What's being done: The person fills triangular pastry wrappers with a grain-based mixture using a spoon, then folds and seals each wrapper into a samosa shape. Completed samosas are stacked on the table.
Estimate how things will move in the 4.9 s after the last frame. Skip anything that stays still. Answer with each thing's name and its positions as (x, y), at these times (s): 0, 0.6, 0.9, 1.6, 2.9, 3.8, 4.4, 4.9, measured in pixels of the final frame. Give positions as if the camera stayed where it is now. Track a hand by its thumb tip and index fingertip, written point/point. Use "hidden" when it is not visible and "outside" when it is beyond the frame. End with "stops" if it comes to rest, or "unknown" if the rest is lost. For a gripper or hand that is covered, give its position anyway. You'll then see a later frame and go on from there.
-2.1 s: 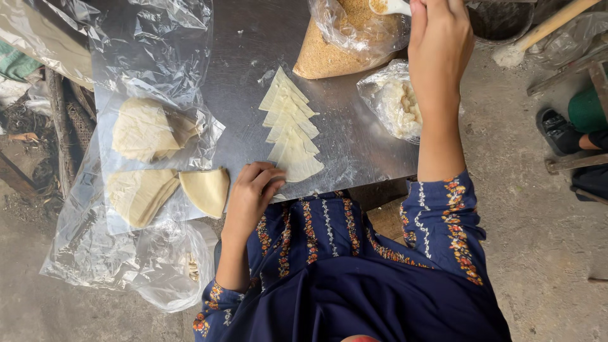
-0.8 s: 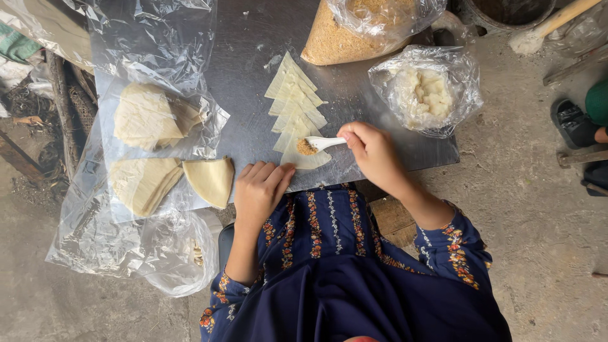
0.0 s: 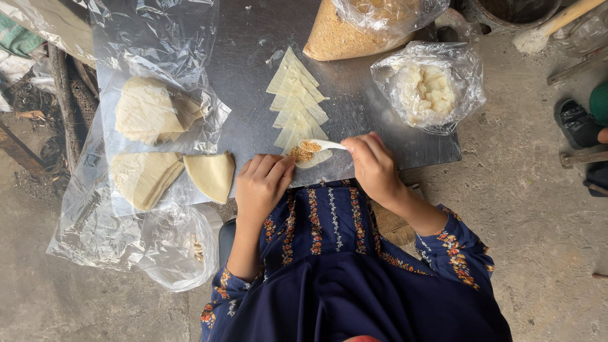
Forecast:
triangular pastry wrapper: (307, 154) (311, 153) (311, 151) (307, 151) (301, 143) stops
left hand: (293, 165)/(291, 159) (296, 172)/(306, 153) (293, 174)/(306, 156) (298, 174)/(304, 161) (301, 153)/(297, 144) (297, 150)/(298, 135) (297, 144)/(296, 130) (295, 143)/(294, 127)

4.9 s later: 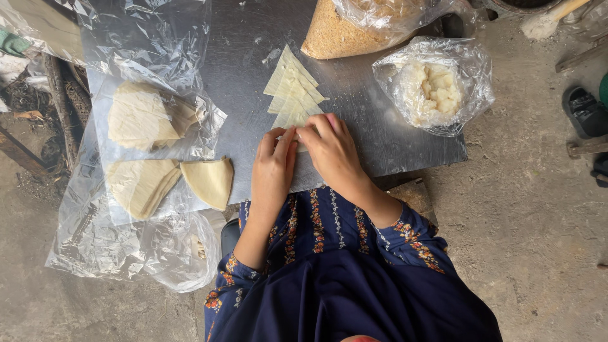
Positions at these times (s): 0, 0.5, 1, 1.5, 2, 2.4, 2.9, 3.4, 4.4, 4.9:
white plastic spoon: hidden hidden hidden hidden hidden hidden hidden outside outside (362, 92)
triangular pastry wrapper: (298, 141) (297, 139) (299, 137) (302, 128) (298, 112) (252, 199) hidden hidden hidden hidden
triangular pastry wrapper: (295, 122) (295, 122) (295, 122) (295, 122) (295, 122) (295, 122) (295, 122) (295, 122) (303, 131) (302, 138)
left hand: (294, 144)/(292, 128) (293, 145)/(291, 125) (294, 146)/(294, 125) (293, 140)/(296, 116) (292, 120)/(291, 107) (248, 211)/(246, 194) (173, 256)/(159, 263) (217, 230)/(214, 235) (301, 148)/(298, 146) (278, 153)/(269, 138)
right hand: (301, 139)/(299, 129) (301, 136)/(297, 124) (301, 137)/(298, 116) (317, 132)/(307, 108) (317, 157)/(314, 141) (317, 159)/(319, 136) (370, 105)/(367, 87) outside outside (406, 83)/(391, 83)

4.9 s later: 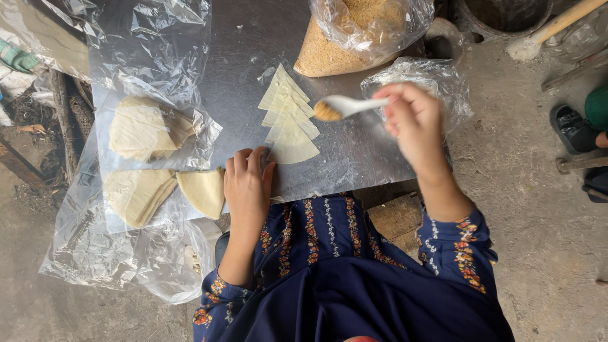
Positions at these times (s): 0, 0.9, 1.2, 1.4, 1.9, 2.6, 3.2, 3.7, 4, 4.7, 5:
white plastic spoon: (349, 106) (307, 144) (309, 144) (332, 122) (397, 8) (360, 19) (360, 19) (360, 19) (360, 19) hidden hidden
triangular pastry wrapper: (294, 148) (294, 148) (296, 152) (296, 150) (299, 149) (295, 149) (296, 150) (291, 170) stops
left hand: (272, 163)/(263, 149) (277, 160)/(271, 150) (275, 162)/(270, 147) (277, 165)/(276, 146) (286, 170)/(292, 153) (290, 169)/(292, 156) (293, 159)/(291, 153) (287, 178)/(286, 174) stops
right hand: (389, 99)/(375, 99) (339, 145)/(329, 140) (340, 146)/(332, 141) (367, 120)/(357, 119) outside/(440, 3) (312, 157)/(314, 153) (300, 169)/(299, 152) (297, 176)/(297, 173) (295, 175)/(297, 170) (294, 180)/(293, 169) (291, 180)/(291, 170)

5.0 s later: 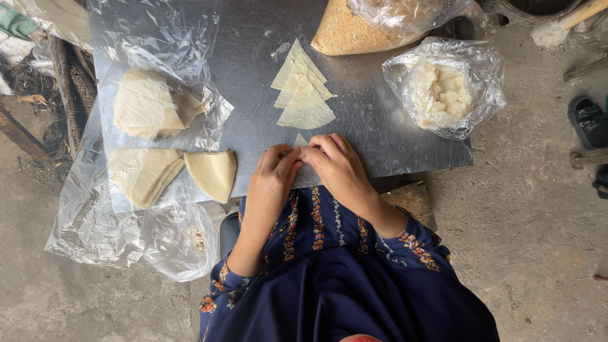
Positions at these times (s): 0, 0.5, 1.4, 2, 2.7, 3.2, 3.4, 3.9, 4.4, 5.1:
triangular pastry wrapper: (300, 149) (299, 149) (295, 146) (294, 139) (262, 188) (280, 183) (282, 179) (282, 183) (192, 263) hidden
left hand: (299, 162)/(297, 151) (296, 159)/(294, 146) (291, 155)/(290, 138) (292, 155)/(290, 131) (260, 200)/(253, 185) (281, 191)/(273, 186) (281, 187)/(274, 184) (276, 195)/(271, 190) (196, 260)/(190, 257) (225, 234)/(224, 232)
right hand: (303, 160)/(303, 150) (300, 160)/(300, 142) (300, 152)/(297, 135) (301, 143)/(295, 126) (341, 171)/(329, 156) (293, 192)/(287, 172) (301, 186)/(295, 168) (304, 190)/(296, 174) (434, 86)/(434, 60) outside

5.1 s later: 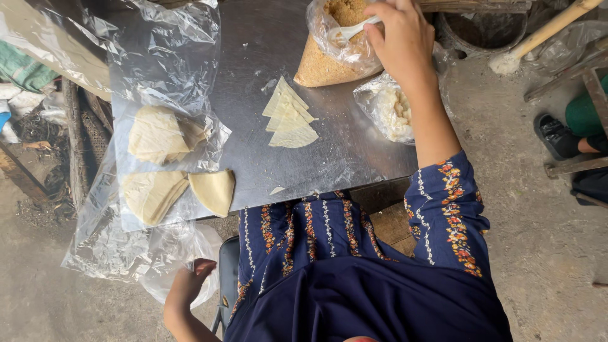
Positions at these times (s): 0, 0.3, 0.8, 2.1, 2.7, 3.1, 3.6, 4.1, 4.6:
white plastic spoon: (353, 29) (355, 32) (367, 14) (331, 138) (308, 144) (353, 112) (358, 44) (365, 44) (365, 44)
left hand: (220, 255)/(219, 253) (241, 264)/(243, 258) (294, 184)/(295, 174) (279, 149)/(278, 144) (280, 149)/(277, 145) (285, 150)/(284, 136) (291, 156)/(295, 142) stops
right hand: (369, 26)/(369, 13) (368, 22)/(372, 18) (385, 6)/(386, 1) (358, 129)/(351, 130) (328, 150)/(320, 142) (381, 121)/(376, 117) (380, 48)/(379, 36) (315, 153)/(322, 142) (303, 157)/(304, 137)

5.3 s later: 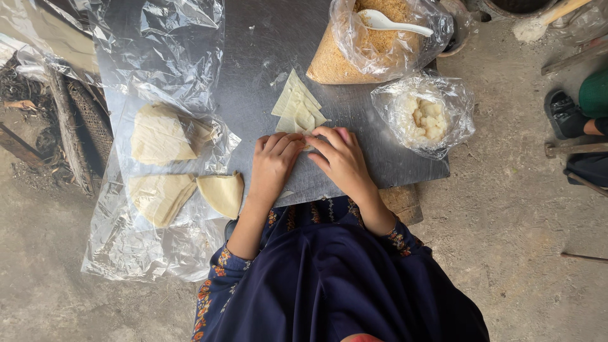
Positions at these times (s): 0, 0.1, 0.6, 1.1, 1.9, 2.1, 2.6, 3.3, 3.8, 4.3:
right hand: (310, 158)/(308, 138) (310, 158)/(307, 139) (310, 157)/(311, 152) (308, 155)/(310, 150) (307, 152)/(308, 145) (307, 151)/(307, 140) (304, 151)/(304, 137) (305, 147)/(306, 137) (305, 147)/(303, 129) (306, 145)/(303, 131)

